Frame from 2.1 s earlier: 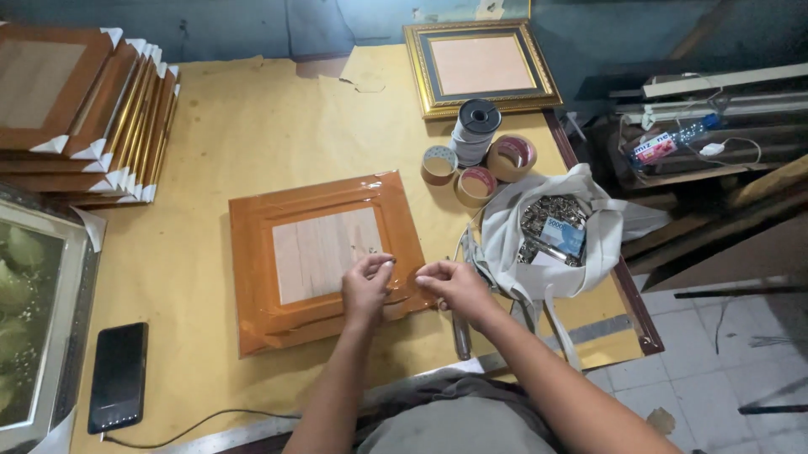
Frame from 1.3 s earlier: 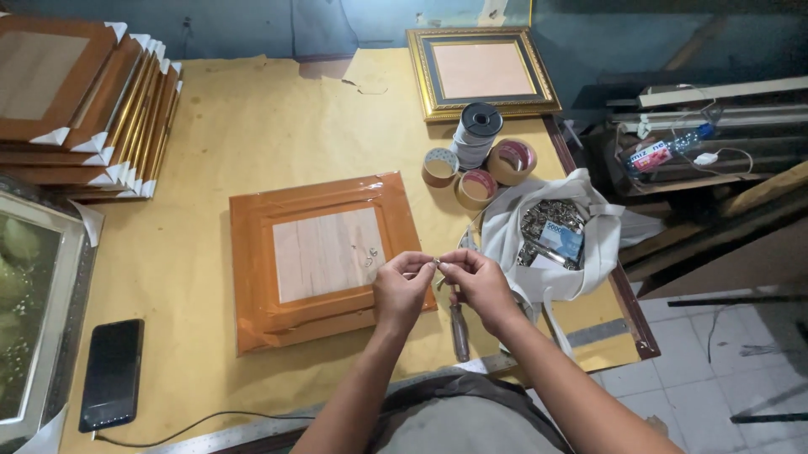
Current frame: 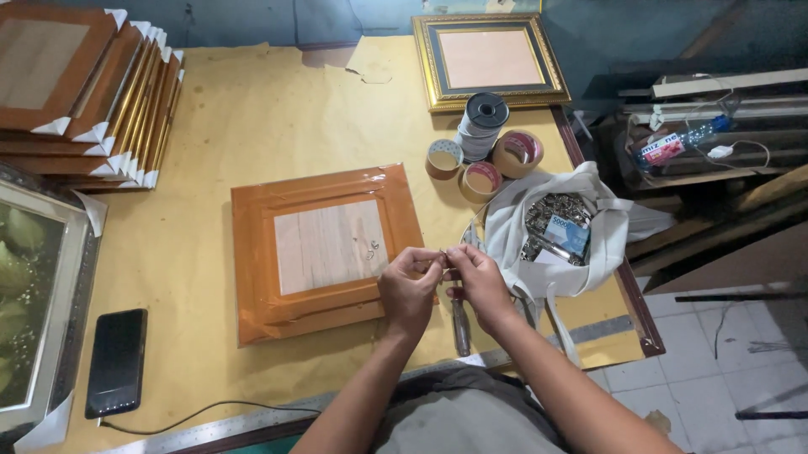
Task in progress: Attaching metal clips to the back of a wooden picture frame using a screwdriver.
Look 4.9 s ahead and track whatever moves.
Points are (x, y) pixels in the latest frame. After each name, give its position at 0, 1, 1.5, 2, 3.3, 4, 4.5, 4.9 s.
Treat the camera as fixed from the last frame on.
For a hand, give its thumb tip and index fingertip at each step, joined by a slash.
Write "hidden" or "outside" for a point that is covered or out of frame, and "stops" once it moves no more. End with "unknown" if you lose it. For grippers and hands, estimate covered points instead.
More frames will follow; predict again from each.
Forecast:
screwdriver with red collar: (458, 311) (458, 311) (458, 311) (458, 311) (458, 311) (456, 303) (469, 258) (466, 242)
small metal clip: (444, 255) (438, 254) (440, 254) (446, 258) (442, 259) (417, 261) (406, 253) (413, 238)
left hand: (441, 264)/(441, 255) (437, 262)/(437, 253) (438, 263)/(437, 254) (444, 268)/(444, 263) (439, 267)/(441, 265) (414, 267)/(413, 264) (403, 258)/(405, 253) (407, 241)/(411, 239)
right hand: (450, 250)/(442, 256) (442, 255)/(444, 258) (446, 255)/(445, 256) (450, 255)/(448, 265) (448, 262)/(449, 261) (444, 309)/(460, 301) (462, 284)/(464, 260) (469, 260)/(471, 223)

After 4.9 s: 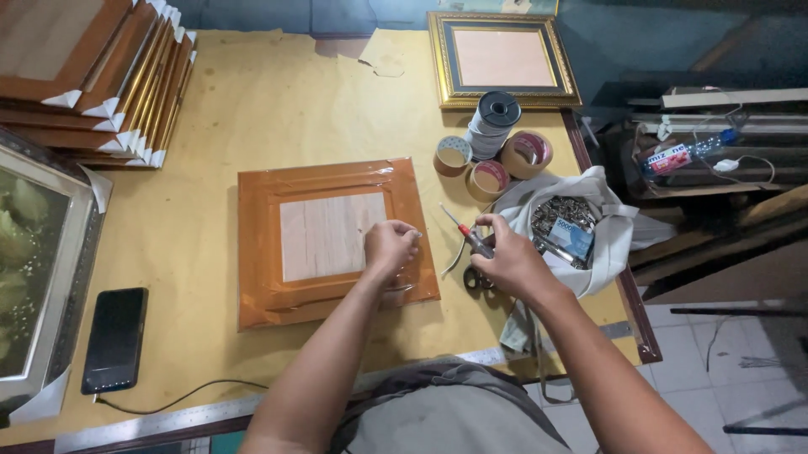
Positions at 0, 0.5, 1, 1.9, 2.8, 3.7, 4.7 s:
screwdriver with red collar: (475, 241) (466, 240) (461, 241) (447, 239) (473, 233) (438, 263) (461, 246)
small metal clip: (418, 235) (419, 236) (415, 234) (418, 234) (385, 233) (427, 249) (414, 230)
left hand: (412, 237)/(416, 235) (414, 239)/(413, 237) (410, 236)/(416, 234) (414, 235)/(418, 235) (382, 237)/(386, 239) (422, 255)/(424, 254) (410, 234)/(413, 235)
right hand: (476, 259)/(479, 223) (475, 254)/(468, 239) (468, 254)/(459, 238) (442, 240)/(443, 251) (468, 241)/(470, 234) (454, 259)/(438, 240) (467, 270)/(461, 256)

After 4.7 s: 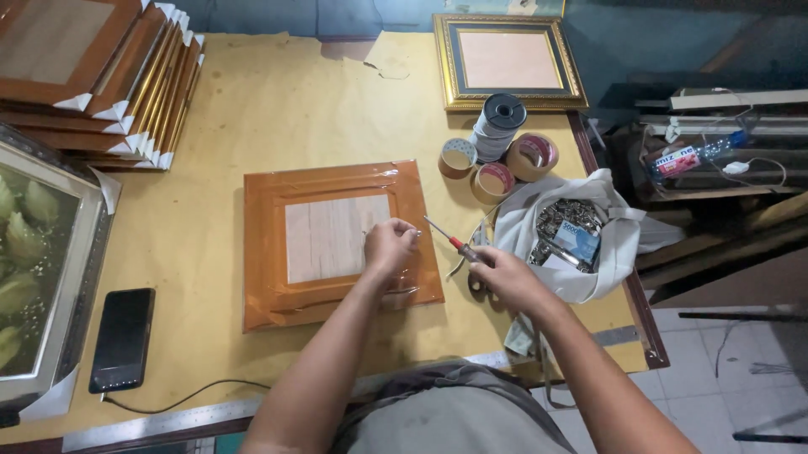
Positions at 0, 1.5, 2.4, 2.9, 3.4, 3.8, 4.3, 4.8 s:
screwdriver with red collar: (463, 248) (455, 241) (436, 226) (449, 219) (447, 227) (451, 227) (442, 228) (444, 227)
right hand: (469, 273)/(464, 258) (469, 254)/(462, 240) (440, 222)/(434, 218) (473, 221)/(451, 197) (452, 211)/(467, 221) (458, 210)/(472, 221) (447, 215)/(453, 206) (444, 216)/(451, 209)

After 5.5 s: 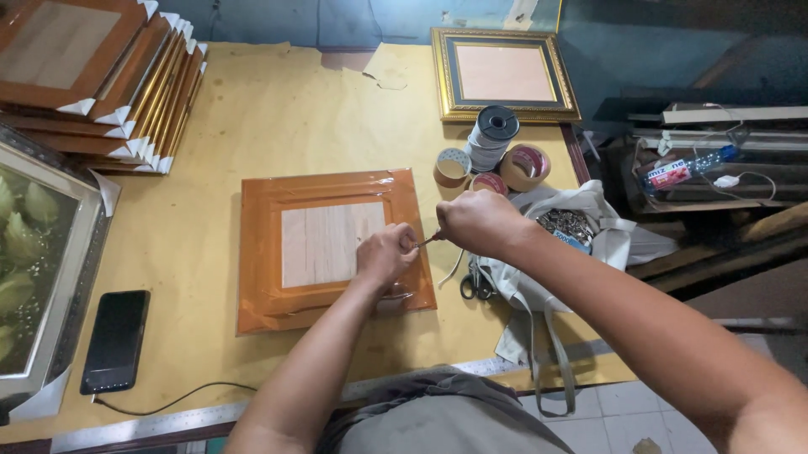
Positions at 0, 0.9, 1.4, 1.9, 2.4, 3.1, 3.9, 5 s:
right hand: (442, 225)/(447, 215) (447, 225)/(443, 228) (450, 235)/(471, 227) (441, 223)/(446, 232) (469, 232)/(443, 245) (476, 226)/(452, 220) (467, 223)/(444, 233) (440, 224)/(451, 227)

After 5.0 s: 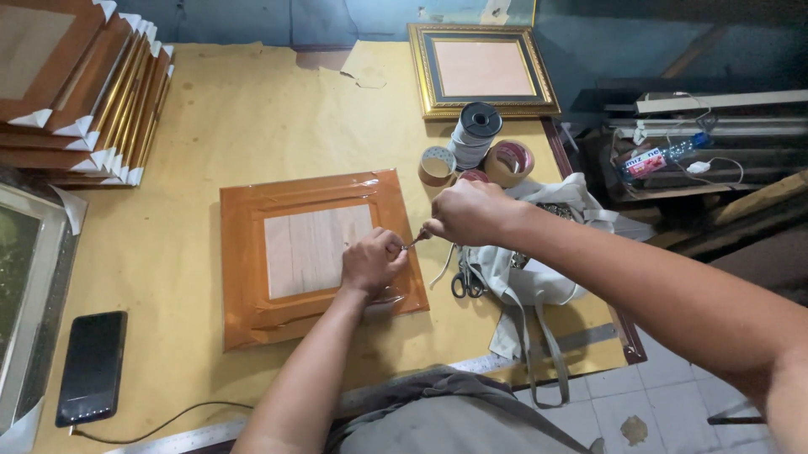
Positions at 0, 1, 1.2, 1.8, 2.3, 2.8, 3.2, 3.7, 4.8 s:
right hand: (430, 226)/(441, 228) (444, 232)/(435, 224) (448, 220)/(433, 230) (423, 228)/(445, 233) (447, 222)/(431, 231) (425, 223)/(454, 223) (432, 236)/(426, 240) (450, 226)/(435, 228) (437, 217)/(440, 204)

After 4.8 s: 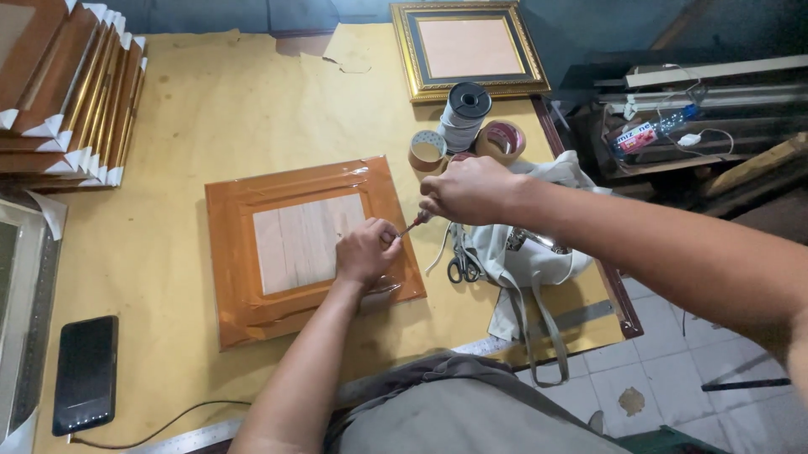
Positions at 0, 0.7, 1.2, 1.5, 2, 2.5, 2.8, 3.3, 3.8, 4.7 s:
right hand: (431, 205)/(434, 191) (447, 218)/(414, 199) (428, 206)/(450, 219) (454, 201)/(428, 209) (422, 213)/(434, 220) (439, 211)/(430, 220) (430, 206)/(438, 202) (420, 220)/(419, 220) (442, 211)/(431, 223) (429, 206)/(446, 218)

